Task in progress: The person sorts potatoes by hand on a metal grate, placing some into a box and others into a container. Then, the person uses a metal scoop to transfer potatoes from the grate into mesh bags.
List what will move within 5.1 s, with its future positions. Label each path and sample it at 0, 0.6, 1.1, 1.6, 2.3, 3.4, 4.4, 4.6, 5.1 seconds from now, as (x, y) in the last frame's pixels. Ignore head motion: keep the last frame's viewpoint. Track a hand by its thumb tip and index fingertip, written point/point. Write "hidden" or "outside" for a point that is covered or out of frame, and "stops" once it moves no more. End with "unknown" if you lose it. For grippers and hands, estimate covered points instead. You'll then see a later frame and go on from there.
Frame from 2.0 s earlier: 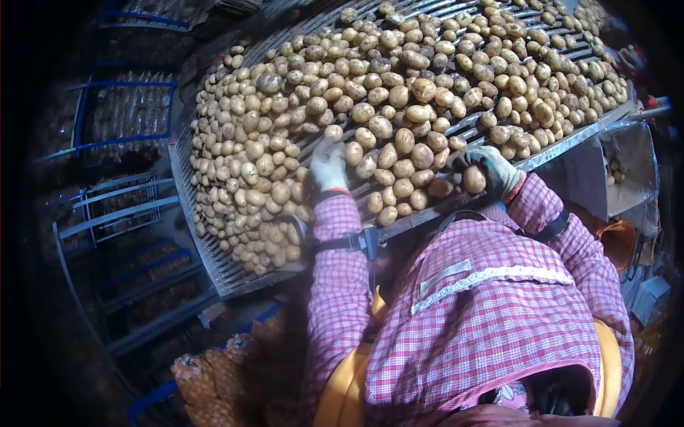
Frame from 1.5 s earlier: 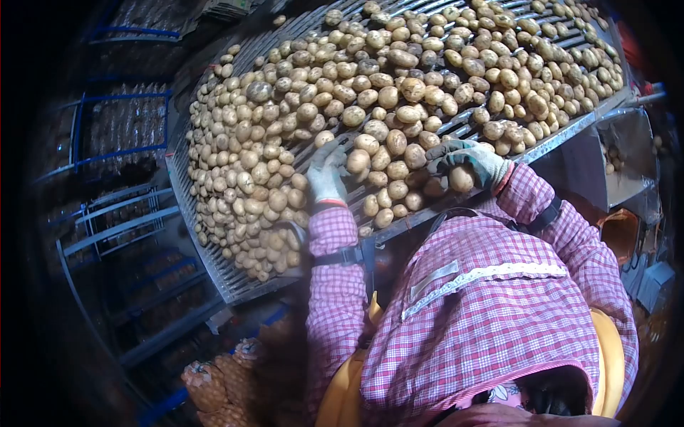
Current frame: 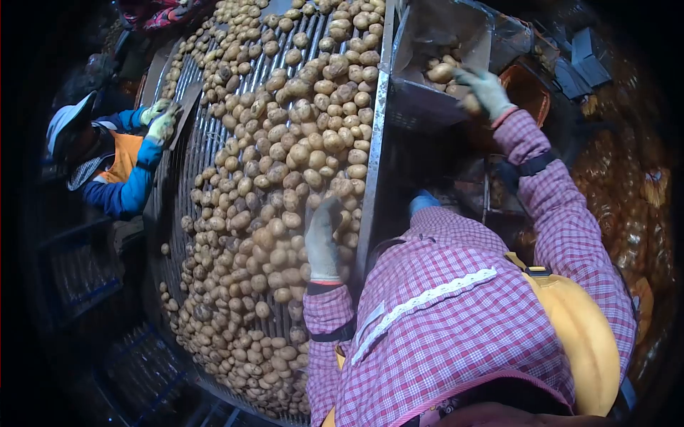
large round tan potato: hidden hidden (280, 298) (301, 249) (340, 241) (501, 94) (313, 232) (321, 228) (392, 179)
small brown potato: hidden hidden hidden (260, 305) (314, 239) hidden hidden hidden hidden
left hand: (322, 214)/(331, 203) (285, 287)/(266, 288) (282, 326)/(274, 323) (246, 305)/(256, 292) (270, 264)/(279, 236) (304, 222)/(322, 211) (314, 248)/(302, 221) (305, 241)/(319, 218) (352, 208)/(349, 200)
right hand: (462, 72)/(455, 70) (319, 136)/(316, 136) (296, 289)/(286, 283) (295, 258)/(285, 251) (312, 227)/(303, 236) (498, 58)/(477, 74) (337, 231)/(312, 216) (346, 221)/(323, 202) (394, 162)/(383, 173)

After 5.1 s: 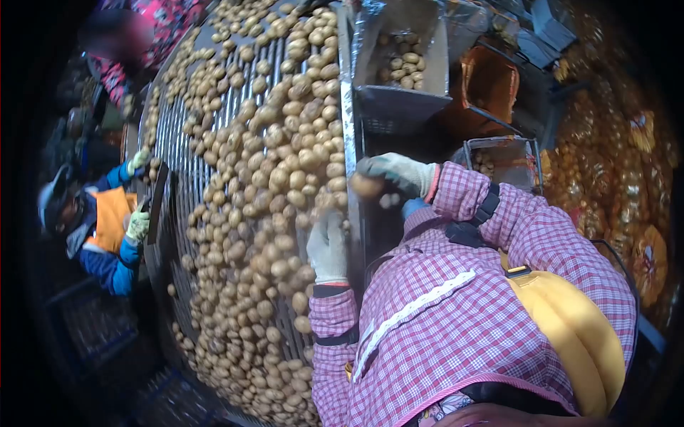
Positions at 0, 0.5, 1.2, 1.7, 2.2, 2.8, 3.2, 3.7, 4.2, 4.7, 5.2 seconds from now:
large round tan potato: (367, 185) (499, 98) hidden hidden hidden hidden hidden hidden hidden hidden hidden
pale spotted potato: hidden hidden hidden hidden hidden (262, 299) (282, 234) (356, 102) (417, 67) hidden hidden
left hand: (335, 220)/(332, 213) (342, 180)/(322, 163) (313, 221)/(285, 215) (248, 337)/(252, 349) (261, 284)/(251, 279) (250, 298)/(256, 286) (252, 258)/(250, 246) (280, 258)/(259, 267) (278, 256)/(258, 264) (260, 194)/(231, 197) (328, 319)/(304, 331)
right hand: (364, 167)/(357, 180) (503, 82)/(494, 97) (324, 119)/(325, 132) (298, 210)/(301, 213) (287, 250)/(292, 251) (256, 224)/(256, 211) (274, 239)/(271, 241) (342, 82)/(341, 105) (409, 49)/(405, 60) (399, 39)/(401, 40) (319, 283)/(322, 285)

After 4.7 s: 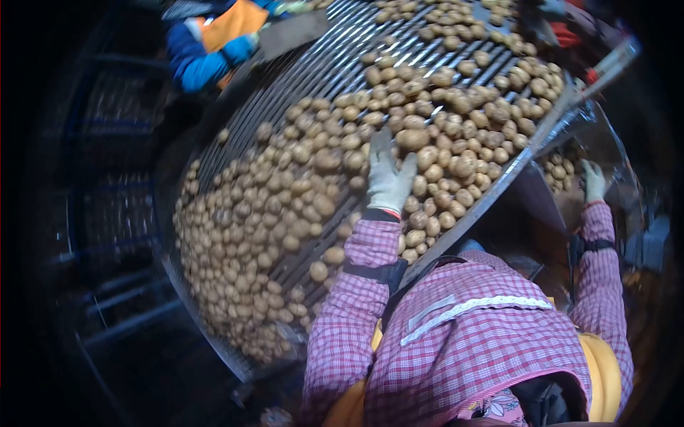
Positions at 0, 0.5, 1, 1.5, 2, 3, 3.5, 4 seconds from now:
left hand: (408, 164)/(380, 137) (345, 289)/(317, 279) (372, 213)/(340, 196) (386, 187)/(350, 173) (431, 100)/(400, 89) (283, 187)/(263, 196) (359, 118)/(340, 109) (216, 212)/(209, 213)
right hand: (583, 159)/(582, 159) (386, 275)/(382, 274) (377, 247)/(373, 241) (388, 230)/(384, 214) (432, 139)/(425, 134) (386, 134)/(389, 142) (407, 115)/(405, 117) (404, 109)/(409, 115)

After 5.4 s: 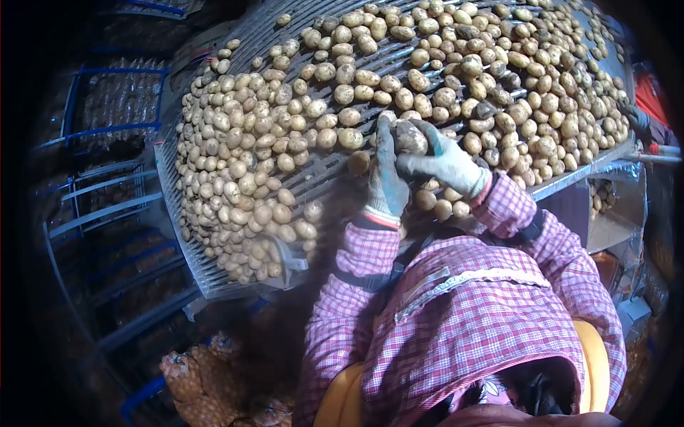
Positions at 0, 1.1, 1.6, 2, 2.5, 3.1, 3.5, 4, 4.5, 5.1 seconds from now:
large muddy potato: (409, 139) (396, 192) (417, 187) (416, 197) (421, 195) (476, 181) (566, 209) (585, 231) (593, 252) (581, 277)
left hand: (403, 144)/(394, 120) (368, 159)/(403, 166) (423, 208)/(407, 168) (399, 178)/(398, 173) (414, 207)/(405, 179) (471, 183)/(463, 173) (492, 171)/(489, 146) (482, 177)/(481, 154) (464, 174)/(464, 153) (474, 176)/(476, 154)
right hand: (413, 154)/(406, 130) (398, 203)/(389, 197) (425, 163)/(402, 169) (416, 194)/(408, 166) (423, 183)/(416, 165) (470, 189)/(466, 168) (587, 193)/(571, 191) (602, 230)/(592, 220) (607, 260)/(606, 245) (601, 271)/(594, 266)

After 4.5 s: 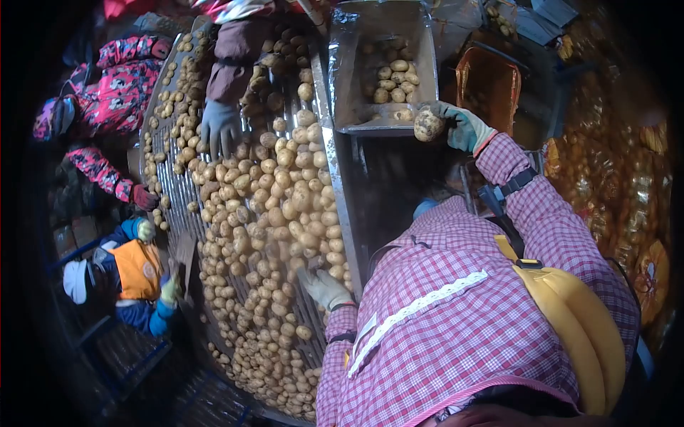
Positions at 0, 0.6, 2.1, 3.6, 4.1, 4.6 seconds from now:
metal scoop: (360, 393) (360, 393) (360, 393) (360, 393) (357, 395) (343, 393)
large muddy potato: (430, 125) (463, 141) (497, 108) hidden hidden hidden
left hand: (321, 274)/(306, 268) (320, 273)/(304, 265) (321, 273)/(304, 265) (371, 416)/(371, 419) (369, 409)/(369, 408) (343, 413)/(344, 410)
right hand: (439, 107)/(421, 106) (459, 109)/(450, 123) (506, 98)/(494, 89) (316, 365)/(320, 364) (359, 396)/(351, 391) (339, 391)/(337, 389)

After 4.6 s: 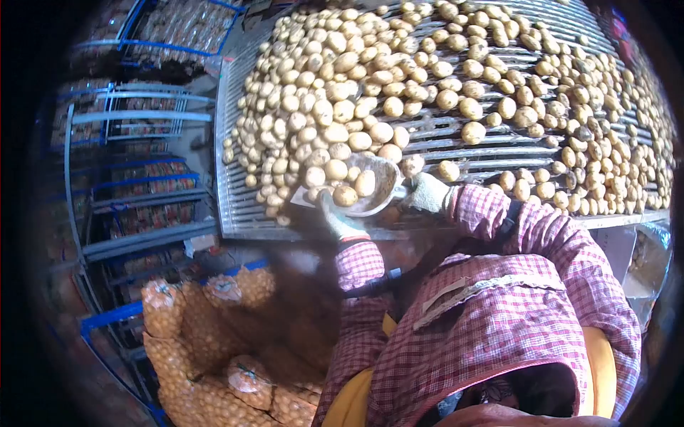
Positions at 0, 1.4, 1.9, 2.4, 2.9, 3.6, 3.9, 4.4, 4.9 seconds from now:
metal scoop: (355, 185) (240, 230) (250, 212) (281, 169) (397, 91) (538, 61) (464, 58) (252, 204) (241, 170)
left hand: (322, 192)/(314, 187) (219, 222)/(211, 219) (221, 203)/(238, 192) (253, 147)/(270, 132) unknown
right hand: (401, 193)/(392, 186) (278, 256)/(278, 249) (279, 239)/(282, 231) (319, 204)/(322, 199) (424, 147)/(423, 140) (546, 118)/(543, 121) (489, 132)/(487, 131) (286, 222)/(285, 212) (272, 190)/(269, 187)

